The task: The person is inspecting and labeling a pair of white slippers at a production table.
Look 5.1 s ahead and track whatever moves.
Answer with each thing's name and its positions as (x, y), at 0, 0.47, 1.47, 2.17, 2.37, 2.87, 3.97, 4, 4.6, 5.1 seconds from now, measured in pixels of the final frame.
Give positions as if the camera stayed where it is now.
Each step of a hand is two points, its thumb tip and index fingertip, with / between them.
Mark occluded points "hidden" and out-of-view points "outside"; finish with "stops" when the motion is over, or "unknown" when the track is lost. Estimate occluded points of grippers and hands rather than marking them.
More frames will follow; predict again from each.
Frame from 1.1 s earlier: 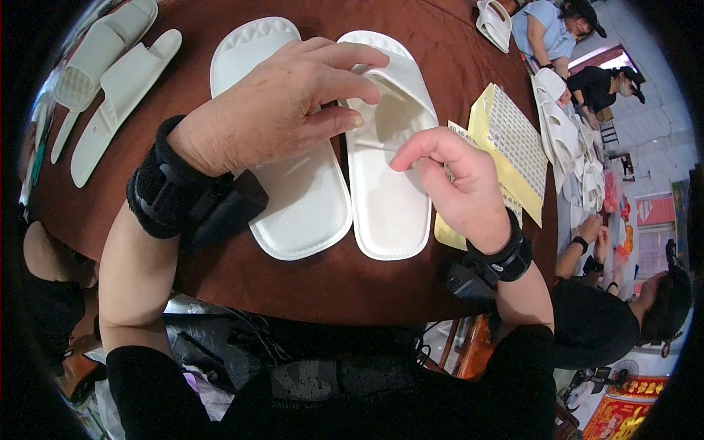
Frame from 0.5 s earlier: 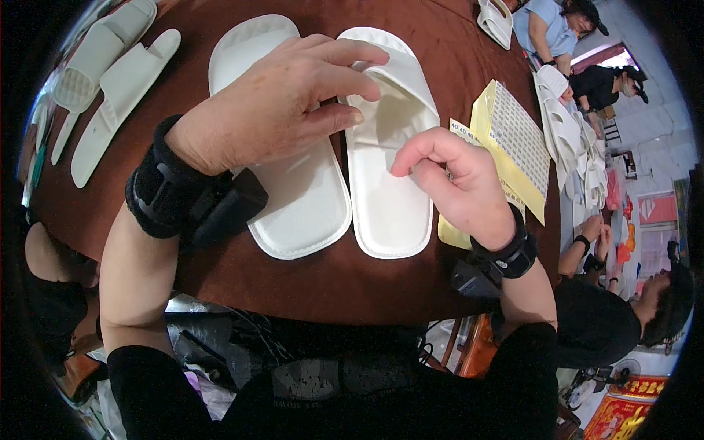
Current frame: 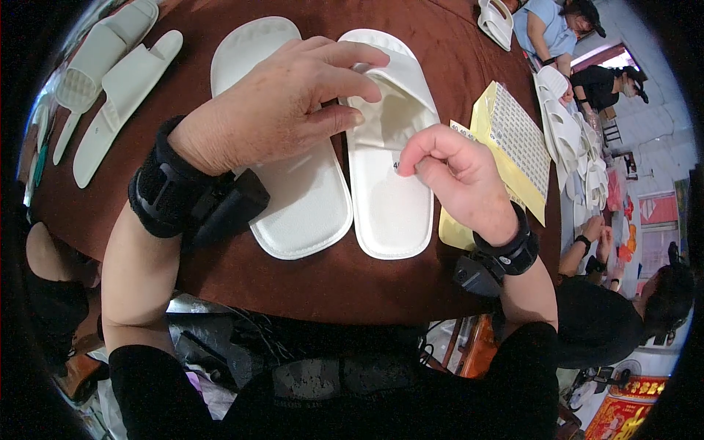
white slipper, size 45: (288, 169) (288, 169) (297, 121) (289, 78) (300, 49) (323, 40) (298, 37) (300, 38) (300, 40) (284, 44)
white slipper, size 40: (389, 144) (389, 144) (389, 144) (431, 102) (446, 72) (409, 44) (474, 64) (475, 65) (487, 83) (455, 79)
left hand: (339, 115)/(367, 95) (358, 113)/(379, 92) (260, 36)/(256, 27) (212, 15)/(225, 21) (203, 5)/(216, 7) (224, 8)/(236, 8) (230, 5)/(245, 4) (234, 7)/(248, 7) (235, 14)/(240, 19) (230, 14)/(250, 13)
right hand: (422, 163)/(410, 163) (427, 168)/(418, 172) (421, 95)/(411, 53) (445, 60)/(459, 33) (473, 45)/(488, 40) (447, 23)/(480, 34) (465, 91)/(461, 92) (469, 93)/(461, 88) (481, 104)/(471, 69) (455, 106)/(453, 80)

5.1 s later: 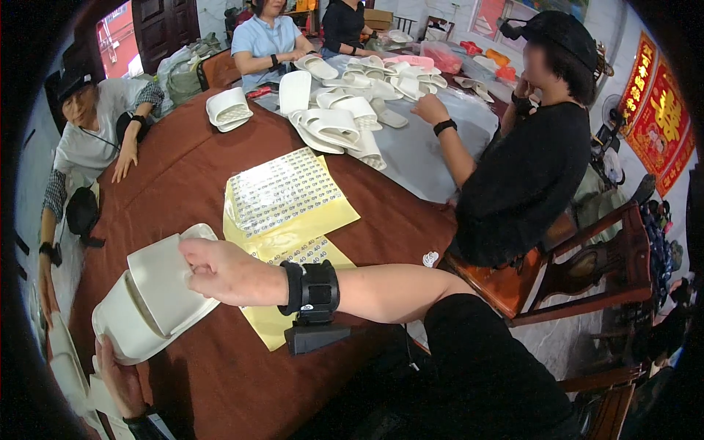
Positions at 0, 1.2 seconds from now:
white slipper, size 45: (134, 316) (281, 84)
white slipper, size 40: (167, 285) (283, 108)
right hand: (194, 278)/(181, 263) (298, 103)/(272, 113)

